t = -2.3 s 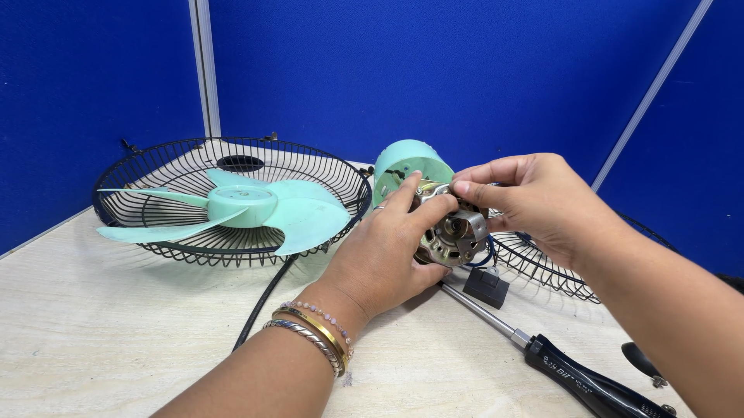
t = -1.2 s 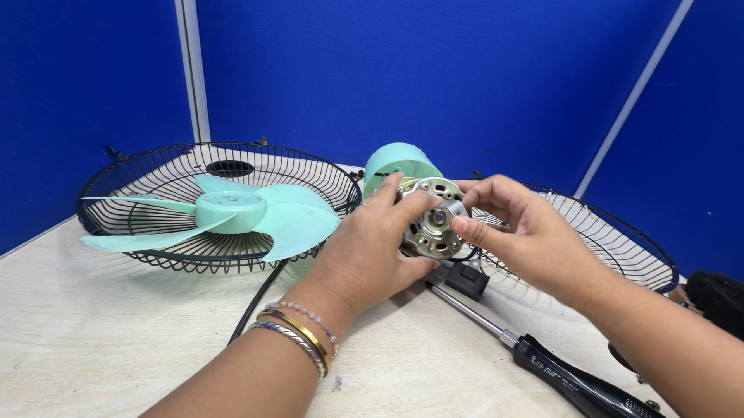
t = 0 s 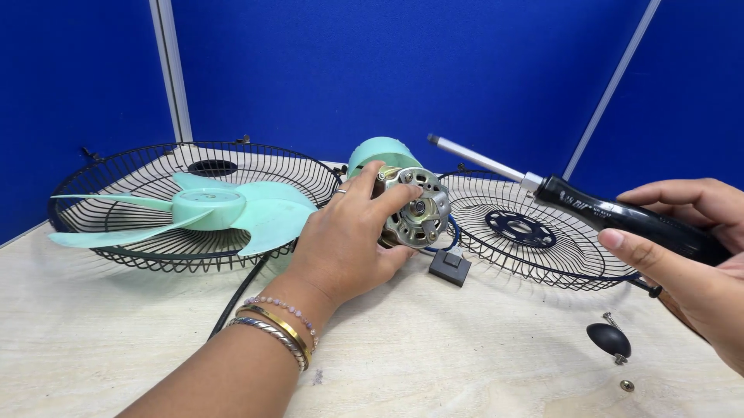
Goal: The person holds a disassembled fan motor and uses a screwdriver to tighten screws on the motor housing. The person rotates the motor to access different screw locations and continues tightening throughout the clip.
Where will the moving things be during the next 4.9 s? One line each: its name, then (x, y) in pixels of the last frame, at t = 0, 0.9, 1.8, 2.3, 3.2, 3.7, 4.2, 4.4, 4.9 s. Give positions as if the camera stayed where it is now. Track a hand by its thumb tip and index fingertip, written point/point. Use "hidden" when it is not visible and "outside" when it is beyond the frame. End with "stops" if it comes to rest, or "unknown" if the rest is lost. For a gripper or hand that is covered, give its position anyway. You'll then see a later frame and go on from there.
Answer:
black-handled screwdriver: (578, 203) (571, 234) (575, 224) (582, 210) (582, 217) (580, 219) (580, 220) (577, 226) (574, 220)
left hand: (410, 253)/(415, 192) (405, 267)/(418, 202) stops
right hand: (609, 235)/(632, 210) (594, 260)/(609, 234) (635, 265)/(623, 216) (647, 227)/(633, 198) (647, 233)/(630, 205) (647, 237)/(626, 209) (648, 231)/(651, 199) (648, 226)/(639, 199) (629, 252)/(629, 214)

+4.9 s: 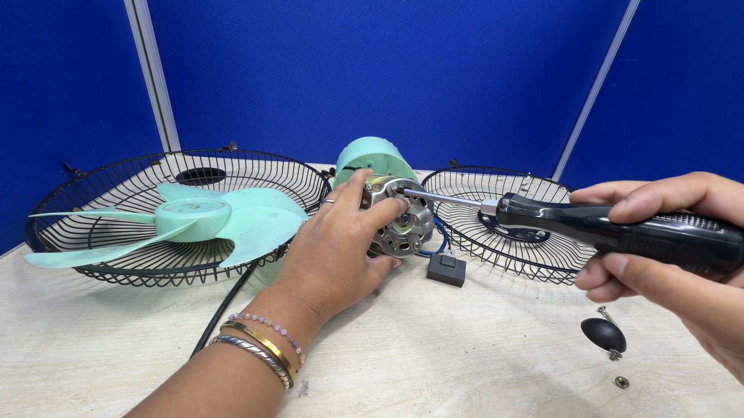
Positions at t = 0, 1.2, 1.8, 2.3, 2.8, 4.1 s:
black-handled screwdriver: (558, 217) (554, 221) (544, 230) (548, 229) (551, 233) (554, 230)
right hand: (618, 246)/(616, 208) (613, 232)/(597, 216) (596, 229)/(582, 221) (592, 269)/(600, 232) (601, 232)/(597, 258) (608, 211)/(588, 234)

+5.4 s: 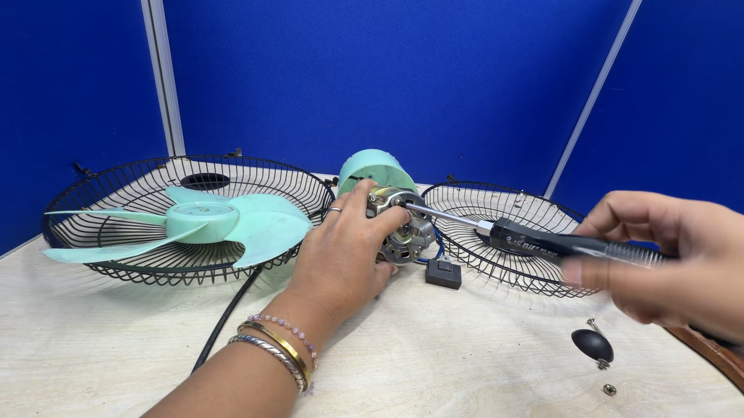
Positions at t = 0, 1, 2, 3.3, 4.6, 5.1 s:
black-handled screwdriver: (536, 243) (533, 231) (526, 227) (520, 252) (512, 260) (522, 260)
left hand: (392, 270)/(407, 214) (436, 259)/(363, 177) (428, 241)/(380, 190) (431, 250)/(385, 190) stops
right hand: (563, 261)/(587, 257) (590, 221)/(562, 251) (565, 201)/(555, 213) (552, 261)/(551, 266) (547, 299)/(561, 291) (580, 251)/(538, 275)

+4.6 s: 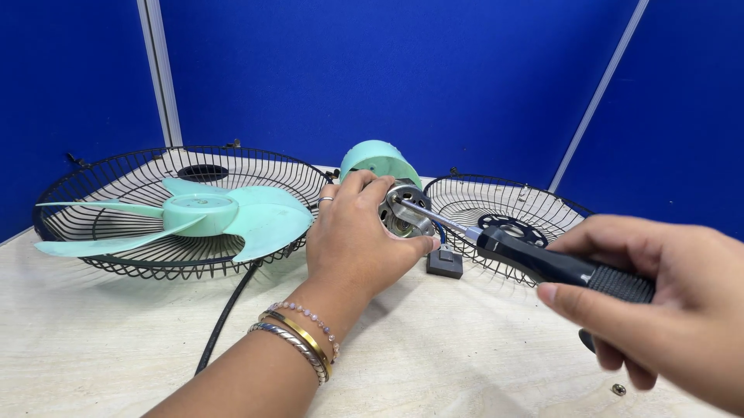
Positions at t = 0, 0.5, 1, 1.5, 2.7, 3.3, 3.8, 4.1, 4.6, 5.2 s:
black-handled screwdriver: (525, 258) (535, 259) (516, 273) (537, 260) (527, 264) (510, 278) (525, 268) (520, 272) (523, 273) (527, 268)
right hand: (563, 299)/(577, 291) (597, 250)/(552, 274) (551, 330)/(569, 289) (597, 251)/(574, 287) (580, 260)/(551, 294) (540, 302)/(544, 315) (581, 264)/(551, 308) (557, 296)/(559, 300) (564, 263)/(570, 323) (573, 257)/(555, 309)

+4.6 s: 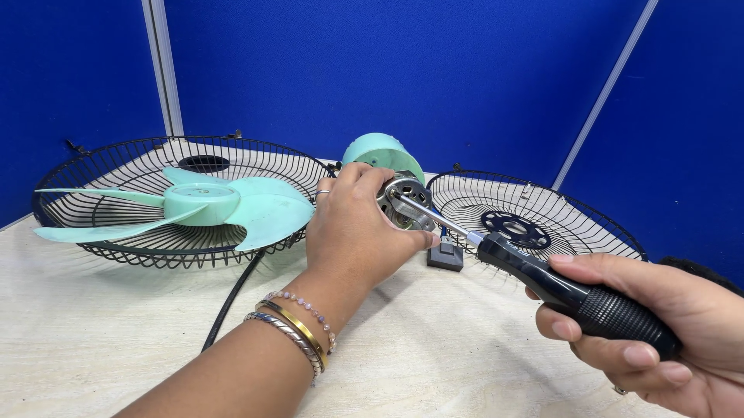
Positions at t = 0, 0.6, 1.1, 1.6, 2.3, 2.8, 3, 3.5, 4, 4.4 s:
right hand: (571, 259)/(576, 320) (580, 253)/(561, 306) (560, 291)/(574, 281) (577, 259)/(564, 296) (572, 284)/(552, 276) (561, 263)/(554, 260) (559, 267)/(567, 260) (582, 253)/(565, 297) (569, 269)/(551, 295) (554, 282)/(542, 296)

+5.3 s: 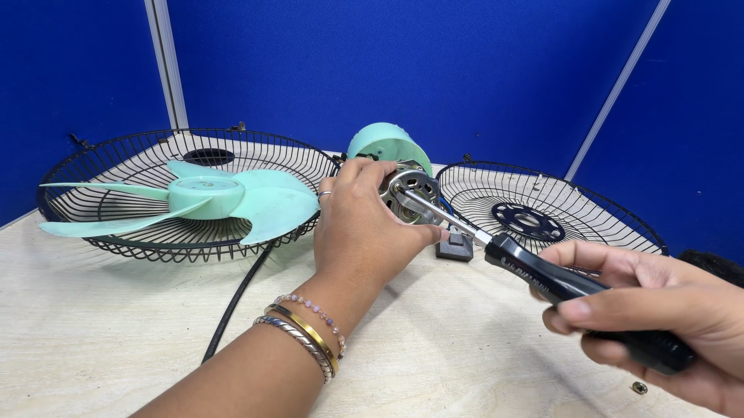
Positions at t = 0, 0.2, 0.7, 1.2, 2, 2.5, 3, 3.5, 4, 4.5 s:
right hand: (561, 295)/(545, 275) (562, 276)/(553, 270) (577, 257)/(559, 295) (582, 263)/(535, 299) (577, 265)/(534, 286) (570, 287)/(535, 275) (583, 253)/(546, 265) (594, 259)/(539, 285) (565, 287)/(564, 261) (571, 258)/(542, 295)

